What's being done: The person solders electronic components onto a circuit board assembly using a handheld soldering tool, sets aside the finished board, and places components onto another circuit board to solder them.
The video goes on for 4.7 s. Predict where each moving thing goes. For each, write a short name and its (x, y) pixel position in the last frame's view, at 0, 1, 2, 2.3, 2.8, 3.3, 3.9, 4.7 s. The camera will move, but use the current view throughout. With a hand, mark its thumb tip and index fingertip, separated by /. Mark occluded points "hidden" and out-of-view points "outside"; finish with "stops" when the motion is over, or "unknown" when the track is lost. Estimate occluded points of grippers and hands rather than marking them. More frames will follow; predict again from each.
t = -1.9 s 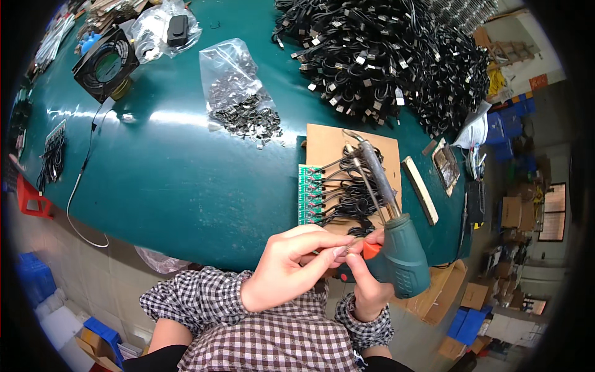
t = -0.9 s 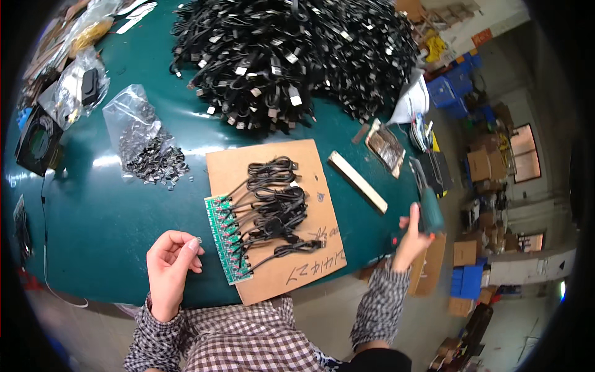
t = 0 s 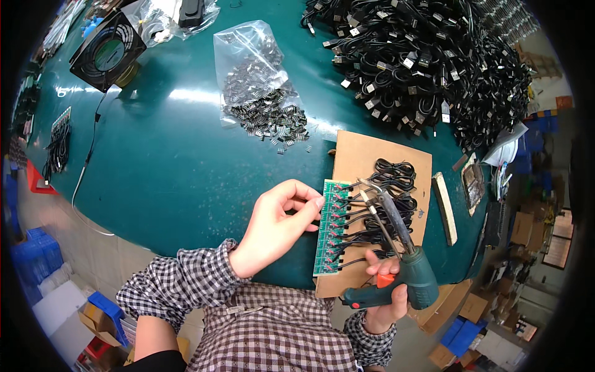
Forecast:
green soldering gun: (416, 265) (409, 273) (397, 276) stops
small metal pin connector: (324, 198) (326, 186) stops
left hand: (321, 202)/(318, 201) (324, 186)/(320, 191) stops
right hand: (405, 287)/(393, 269) (392, 296)/(385, 274) (378, 294)/(375, 279) (377, 293)/(374, 279) (373, 293)/(372, 280) stops

